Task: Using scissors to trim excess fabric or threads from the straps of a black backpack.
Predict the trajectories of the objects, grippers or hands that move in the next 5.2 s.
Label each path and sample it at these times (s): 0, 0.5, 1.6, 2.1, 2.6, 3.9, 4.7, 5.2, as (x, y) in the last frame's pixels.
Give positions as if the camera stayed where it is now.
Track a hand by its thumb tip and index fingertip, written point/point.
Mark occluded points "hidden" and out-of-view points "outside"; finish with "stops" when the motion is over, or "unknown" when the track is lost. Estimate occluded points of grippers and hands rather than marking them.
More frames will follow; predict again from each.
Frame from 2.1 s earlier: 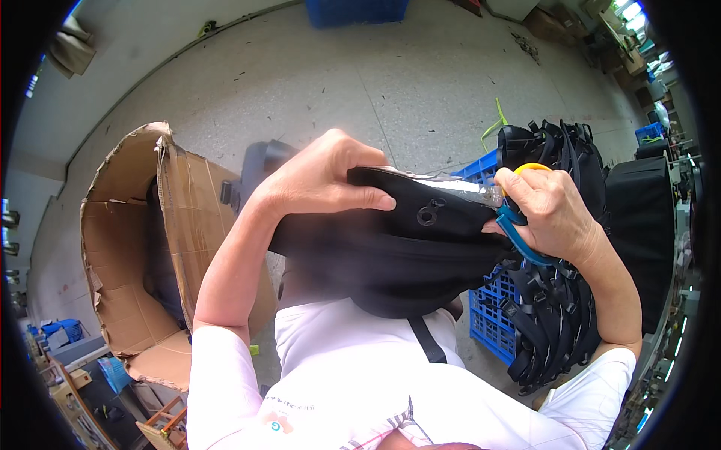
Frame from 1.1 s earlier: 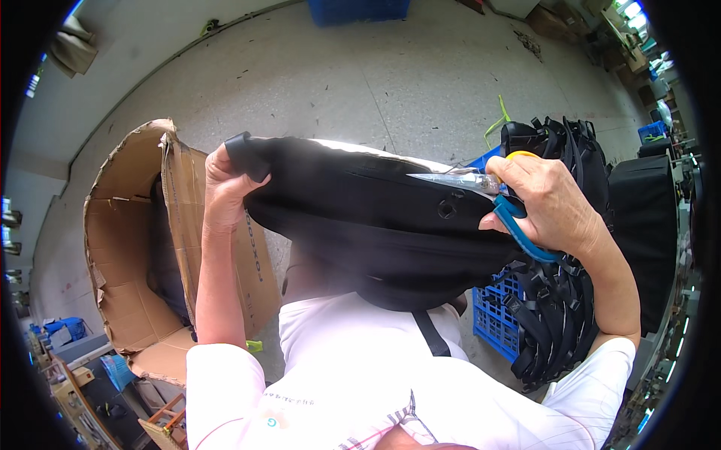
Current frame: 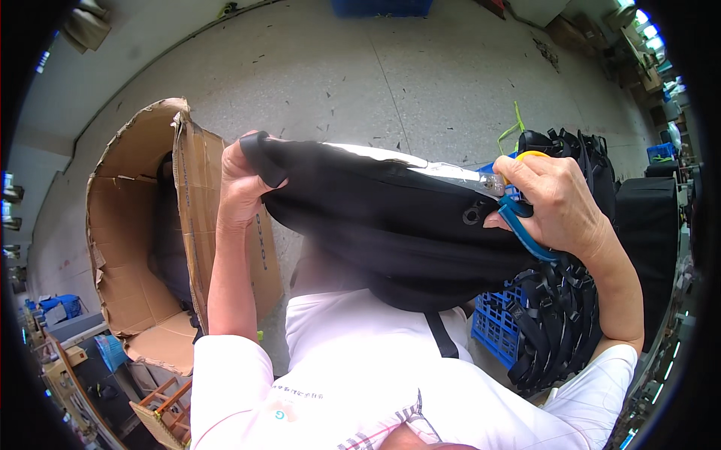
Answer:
scissors with blue and yellow handles: (498, 187) (482, 175) (449, 161) (444, 147) (392, 106) (452, 142) (405, 147) (403, 150)
black backpack: (394, 227) (386, 222) (384, 218) (380, 215) (383, 208) (371, 208) (363, 216) (356, 219)
left hand: (286, 179)/(276, 146) (287, 181)/(280, 147) (296, 179)/(292, 153) (288, 176)/(284, 140) (294, 161)/(287, 125) (282, 195)/(264, 162) (275, 203)/(254, 170) (266, 198)/(255, 177)
right hand: (485, 223)/(501, 172) (471, 211)/(485, 160) (438, 199)/(454, 153) (432, 199)/(441, 146) (394, 133)/(369, 99) (453, 208)/(456, 137) (406, 193)/(403, 135) (403, 189)/(397, 140)

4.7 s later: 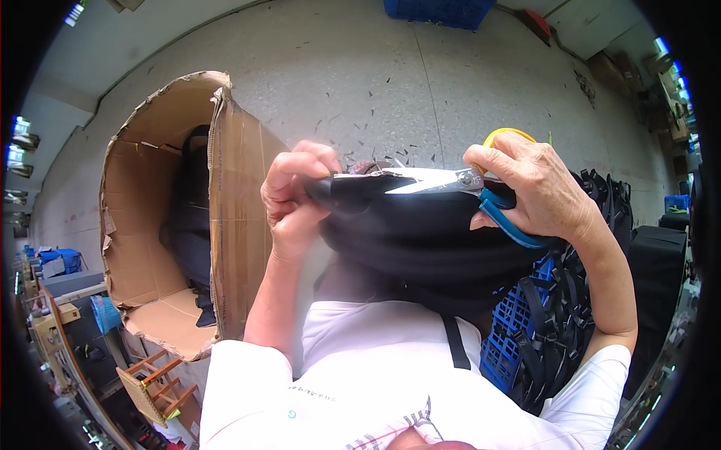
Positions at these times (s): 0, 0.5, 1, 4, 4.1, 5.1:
scissors with blue and yellow handles: (475, 180) (471, 181) (474, 178) (592, 354) (592, 358) (584, 267)
black backpack: (426, 242) (427, 245) (410, 246) hidden hidden hidden
black backpack: hidden hidden hidden (661, 300) (661, 300) (632, 249)
left hand: (332, 211)/(320, 173) (325, 204)/(318, 180) (327, 191)/(338, 178) (622, 385)/(619, 378) (618, 397)/(615, 392) (649, 336)/(645, 335)
right hand: (467, 224)/(476, 167) (463, 219)/(467, 170) (462, 214)/(465, 171) (582, 346)/(589, 350) (583, 351)/(591, 355) (585, 271)/(593, 266)

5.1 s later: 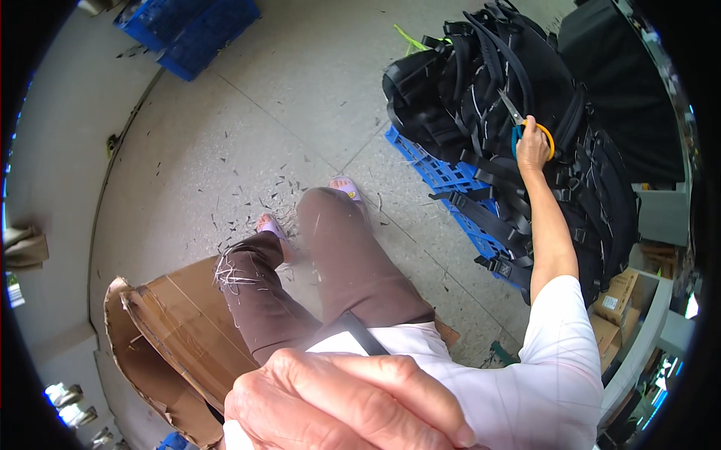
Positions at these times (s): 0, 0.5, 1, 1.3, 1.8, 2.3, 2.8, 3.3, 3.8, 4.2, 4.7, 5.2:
scissors with blue and yellow handles: (523, 126) (420, 216) (178, 392) (141, 438) (302, 300) (345, 303) (364, 282) (440, 347) (265, 303) (263, 296) (247, 301) (236, 298)
black backpack: (535, 90) (397, 97) (245, 230) (174, 174) (262, 303) (279, 278) (290, 280) (280, 271) (278, 286) (282, 286) (287, 289) (287, 290)
left hand: outside (216, 193)/(256, 172) (160, 296)/(167, 260) (95, 353)/(81, 284) (174, 394)/(184, 347) (144, 317)/(131, 303) (140, 308)/(138, 301) (132, 305)/(124, 297) (133, 339)/(126, 331) (137, 331)/(137, 324) (145, 333)/(138, 323) (147, 333)/(142, 323)
right hand: (527, 129)/(531, 117) (401, 219)/(403, 158) (187, 385)/(166, 362) (171, 414)/(140, 408) (314, 332)/(269, 276) (341, 305)/(316, 271) (364, 289)/(325, 271) (426, 378)/(413, 336) (294, 373)/(267, 276) (281, 335)/(261, 284) (262, 340)/(244, 288) (249, 337)/(233, 283)

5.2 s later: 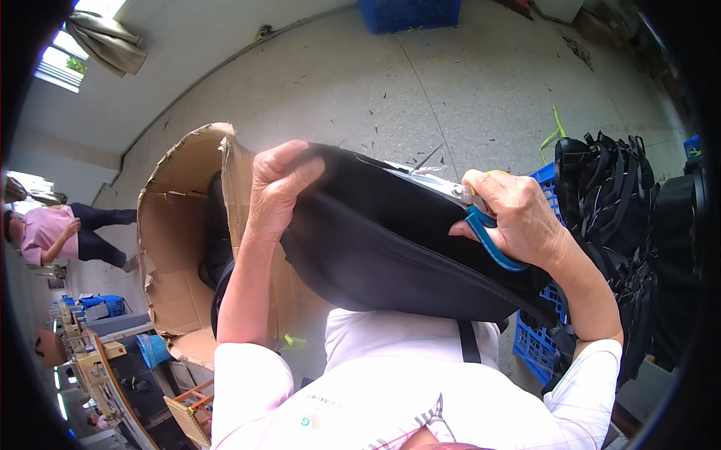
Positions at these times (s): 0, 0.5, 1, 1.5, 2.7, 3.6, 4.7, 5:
scissors with blue and yellow handles: (469, 197) (485, 159) (478, 147) (488, 137) (492, 115) (584, 217) (556, 203) (551, 199)
black backpack: (400, 242) (408, 238) (409, 245) (410, 251) (412, 239) (401, 211) (425, 225) (425, 226)
left hand: (321, 165)/(322, 152) (355, 149)/(354, 138) (384, 156)/(378, 134) (400, 150)/(378, 95) (356, 123)/(289, 68) (406, 153)/(397, 136) (439, 195)/(439, 172) (442, 201)/(446, 179)
right hand: (450, 235)/(469, 186) (465, 214)/(480, 156) (465, 204)/(475, 136) (482, 189)/(488, 129) (470, 170)/(455, 115) (552, 239)/(556, 205) (538, 240)/(554, 185) (533, 235)/(549, 183)

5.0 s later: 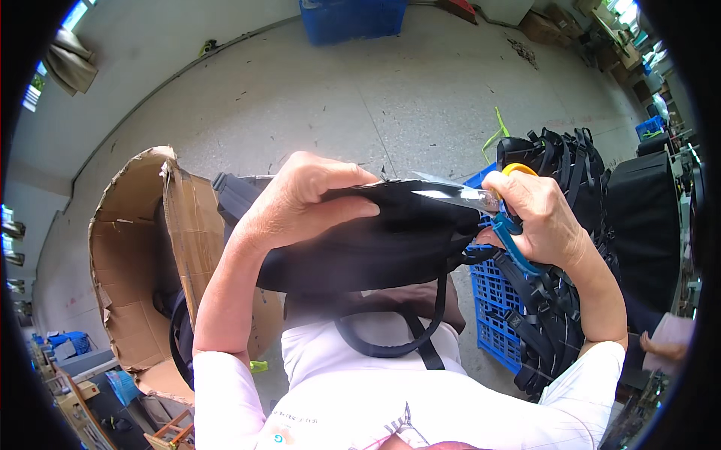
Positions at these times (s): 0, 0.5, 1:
left hand: (376, 216)/(379, 193) (389, 225)/(390, 200) (405, 228)/(395, 192)
right hand: (475, 239)/(489, 186) (479, 244)/(490, 188) (475, 244)/(470, 170)

